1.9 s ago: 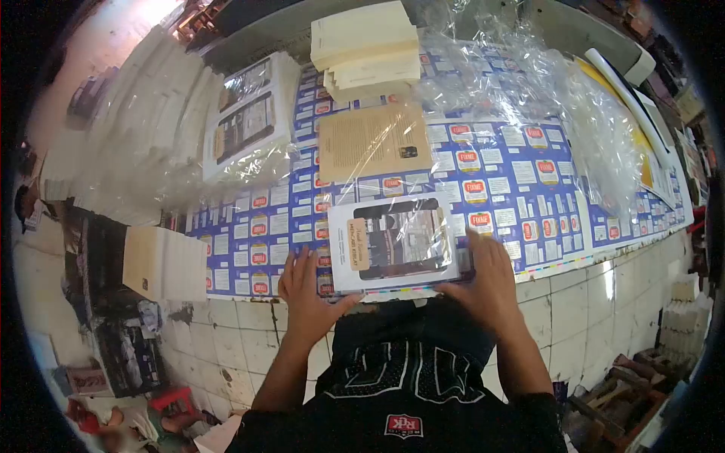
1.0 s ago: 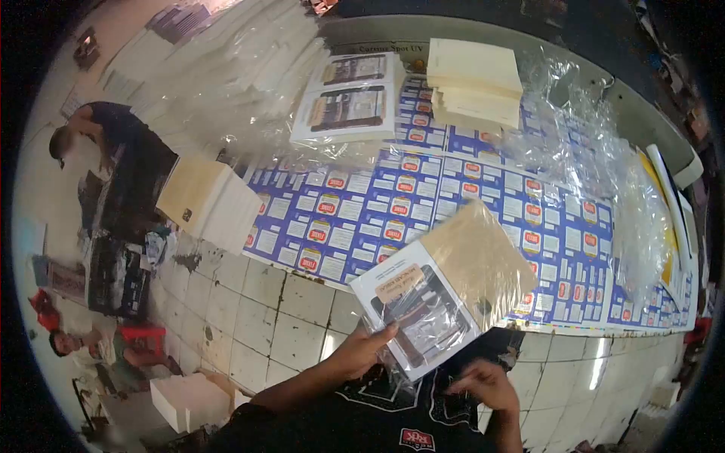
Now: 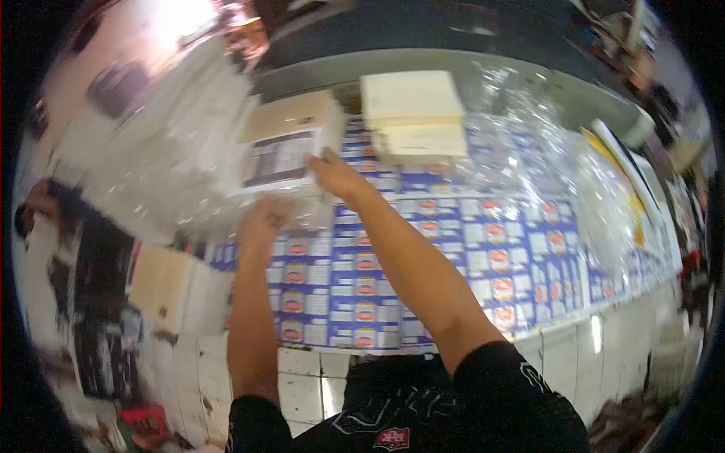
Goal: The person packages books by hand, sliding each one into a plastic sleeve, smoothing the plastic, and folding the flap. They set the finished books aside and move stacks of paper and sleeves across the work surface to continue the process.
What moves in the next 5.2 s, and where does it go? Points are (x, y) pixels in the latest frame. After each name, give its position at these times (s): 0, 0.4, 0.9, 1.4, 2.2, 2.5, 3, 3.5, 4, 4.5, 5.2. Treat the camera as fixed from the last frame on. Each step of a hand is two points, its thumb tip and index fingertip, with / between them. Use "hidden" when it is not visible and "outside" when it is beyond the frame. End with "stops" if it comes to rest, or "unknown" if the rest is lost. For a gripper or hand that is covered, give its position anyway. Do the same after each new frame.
clear plastic sleeve: hidden (513, 217) (464, 330) (442, 338) (455, 258) (436, 245) (451, 245) (440, 247) (426, 244) stops
white book with photo cover and tan back: (159, 289) (159, 289) (159, 289) (159, 289) (159, 289) (159, 289) (159, 289) (159, 289) (159, 289) (438, 331) (524, 336)
left hand: (265, 194)/(278, 197) (339, 283)/(337, 269) (421, 357)/(428, 333) (388, 317)/(380, 294) (394, 213)/(385, 194) (363, 229)/(358, 219) (377, 228)/(373, 225) (460, 288)/(454, 277) (236, 278)/(185, 250) (387, 389)/(383, 359) (445, 303)/(429, 272)
right hand: (311, 158)/(328, 150) (482, 254)/(505, 224) (525, 353)/(528, 352) (515, 346)/(509, 352) (543, 276)/(537, 283) (527, 243)/(524, 248) (539, 254)/(537, 258) (473, 280)/(478, 286) (484, 318)/(504, 277) (472, 391)/(476, 313) (542, 342)/(542, 329)

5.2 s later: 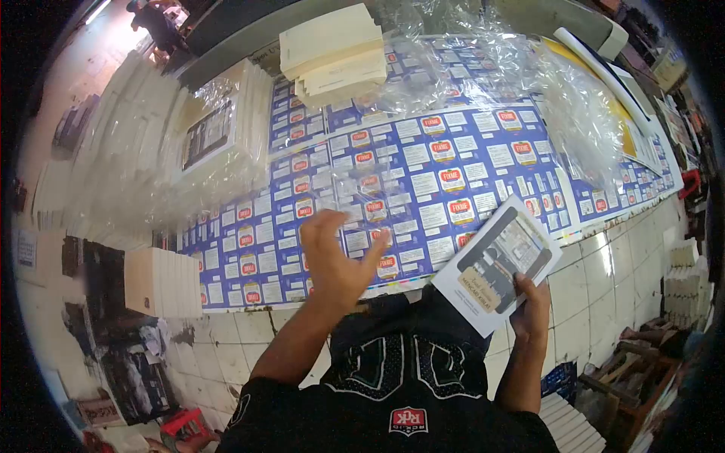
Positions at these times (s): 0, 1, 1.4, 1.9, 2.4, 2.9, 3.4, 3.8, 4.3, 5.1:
clear plastic sleeve: (368, 181) (379, 198) (377, 210) (370, 222) (374, 250) (372, 220) (359, 202) (361, 196) (361, 196) (368, 192)
white book with photo cover and tan back: (496, 265) (431, 255) (428, 253) (387, 265) (380, 325) (382, 274) (356, 171) (347, 123) stops
white book with photo cover and tan back: (141, 281) (141, 281) (141, 281) (141, 281) (141, 281) (141, 281) (141, 281) (142, 279) (258, 244) (476, 287)
left hand: (376, 235)/(334, 202) (355, 270)/(340, 241) (354, 281)/(330, 253) (335, 274)/(331, 256) (342, 348)/(341, 328) (327, 283)/(333, 276) (329, 250)/(335, 255) (172, 286)/(138, 273) (250, 321)/(230, 301) (348, 241)/(348, 239)
right hand: (521, 271)/(522, 255) (455, 256)/(460, 234) (454, 252)/(457, 233) (428, 293)/(430, 265) (431, 343)/(432, 331) (417, 271)/(426, 252) (404, 230)/(400, 233) (472, 237)/(474, 236) (376, 311)/(374, 284) (503, 304)/(504, 274)

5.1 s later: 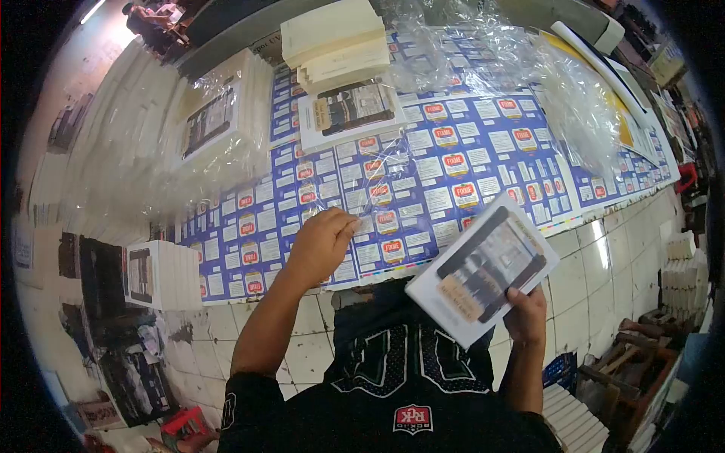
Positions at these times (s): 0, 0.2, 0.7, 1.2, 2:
white book with photo cover and tan back: (483, 270) (407, 286) (390, 289) (388, 270) (396, 260)
left hand: (354, 224)/(354, 223) (354, 222)/(354, 221) (332, 198)/(333, 195) (333, 211)/(332, 197) (321, 237)/(315, 206)
right hand: (511, 285)/(509, 257) (440, 306)/(441, 263) (416, 296)/(421, 261) (413, 274)/(420, 251) (423, 273)/(430, 251)

